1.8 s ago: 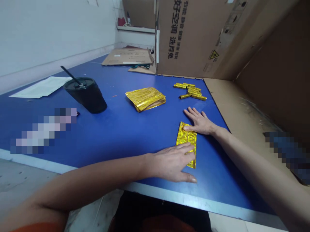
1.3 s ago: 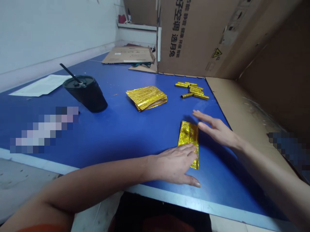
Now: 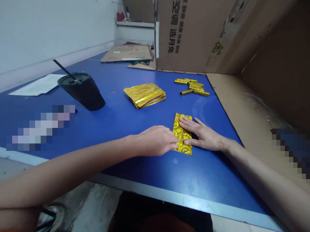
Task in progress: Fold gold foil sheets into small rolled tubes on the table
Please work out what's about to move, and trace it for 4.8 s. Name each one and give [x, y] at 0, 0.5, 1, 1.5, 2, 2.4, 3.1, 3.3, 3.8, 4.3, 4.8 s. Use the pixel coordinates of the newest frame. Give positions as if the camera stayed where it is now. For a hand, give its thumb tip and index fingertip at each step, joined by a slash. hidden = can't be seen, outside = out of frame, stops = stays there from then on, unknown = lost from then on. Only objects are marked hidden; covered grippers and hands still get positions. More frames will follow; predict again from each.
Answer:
left hand: [176, 148]/[178, 147] [178, 146]/[183, 143] [184, 157]/[184, 143] [181, 148]/[184, 141] [181, 141]/[183, 142] [181, 139]/[183, 140] [178, 136]/[185, 131] [178, 136]/[186, 130] [178, 138]/[186, 130] [177, 138]/[187, 133] [181, 141]/[186, 139]
right hand: [185, 144]/[178, 123] [187, 152]/[179, 122] [194, 157]/[185, 152] [197, 140]/[193, 143] [192, 141]/[188, 143] [192, 139]/[190, 140] [190, 136]/[189, 134] [190, 136]/[188, 133] [193, 136]/[185, 128] [193, 134]/[185, 120] [193, 134]/[183, 121]

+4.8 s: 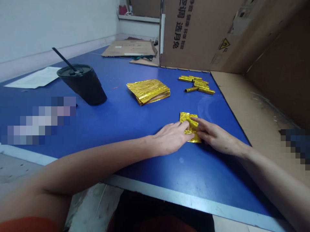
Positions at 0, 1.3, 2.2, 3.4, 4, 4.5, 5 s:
folded gold foil sheet: [190, 127] [189, 127] [189, 126] [197, 127] stops
left hand: [186, 140]/[191, 138] [187, 143]/[198, 140] [187, 144]/[197, 141] [182, 147]/[189, 137] [187, 159]/[193, 136] unknown
right hand: [199, 133]/[188, 119] [198, 131]/[189, 120] [203, 145]/[192, 139] [196, 158]/[189, 140] [201, 166]/[190, 143] [197, 130]/[198, 134] [193, 133]/[197, 135]

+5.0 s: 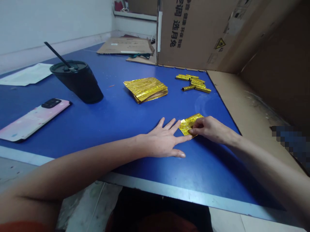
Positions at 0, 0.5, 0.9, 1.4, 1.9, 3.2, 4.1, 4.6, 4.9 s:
folded gold foil sheet: [193, 126] [193, 126] [193, 126] [194, 127] [194, 127] [188, 140] stops
right hand: [190, 130]/[194, 133] [191, 129]/[194, 132] [194, 129]/[191, 127] [187, 140]/[180, 124] [193, 135]/[184, 124] [202, 140]/[191, 135] [203, 153]/[193, 141] [205, 153]/[193, 138] [202, 154]/[194, 143]

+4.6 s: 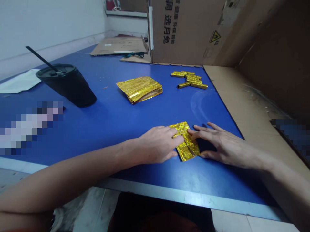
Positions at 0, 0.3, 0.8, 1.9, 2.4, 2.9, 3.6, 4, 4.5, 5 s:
folded gold foil sheet: [185, 141] [186, 141] [182, 134] [182, 134] [182, 134] [182, 134] [184, 138] stops
left hand: [176, 155]/[177, 143] [184, 167]/[179, 146] [178, 144]/[176, 143] [178, 146]/[184, 142] [178, 147]/[184, 142] [177, 149]/[178, 143] [181, 159]/[180, 151] [183, 166]/[183, 152] [189, 179]/[193, 152] [189, 182]/[192, 153]
right hand: [202, 152]/[190, 137] [199, 153]/[191, 142] [198, 140]/[191, 140] [194, 135]/[192, 137] [193, 134]/[186, 124] [193, 134]/[186, 128] [192, 131]/[184, 127] stops

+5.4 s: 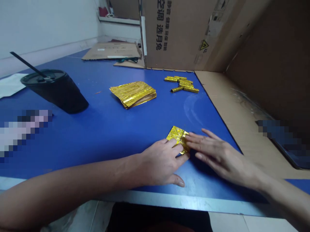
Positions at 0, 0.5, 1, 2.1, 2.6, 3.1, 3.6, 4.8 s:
left hand: [185, 186]/[188, 156] [185, 186]/[189, 156] [185, 182]/[188, 157] [181, 181]/[189, 156] [181, 182]/[188, 156] [171, 181]/[177, 148] [181, 193]/[183, 152] [175, 128]/[172, 124]
right hand: [199, 153]/[184, 140] [198, 155]/[188, 140] [197, 157]/[188, 140] [196, 163]/[188, 138] unknown

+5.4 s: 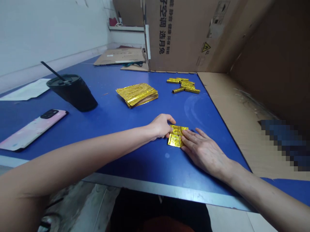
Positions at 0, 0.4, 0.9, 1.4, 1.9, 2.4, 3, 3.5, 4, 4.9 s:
left hand: [173, 131]/[175, 124] [171, 131]/[174, 125] [170, 130]/[172, 128] [171, 132]/[173, 134] [175, 142]/[176, 136] [174, 151]/[175, 137] [175, 148]/[180, 137] [175, 157]/[178, 139] [176, 158]/[178, 139] [173, 143]/[174, 137]
right hand: [184, 146]/[180, 138] [182, 148]/[179, 133] [182, 147]/[180, 137] [182, 146]/[180, 137] [186, 147]/[182, 137] [186, 150]/[183, 138] [185, 143]/[183, 138] [187, 141]/[184, 139] [181, 172]/[179, 139] [179, 178]/[181, 146]

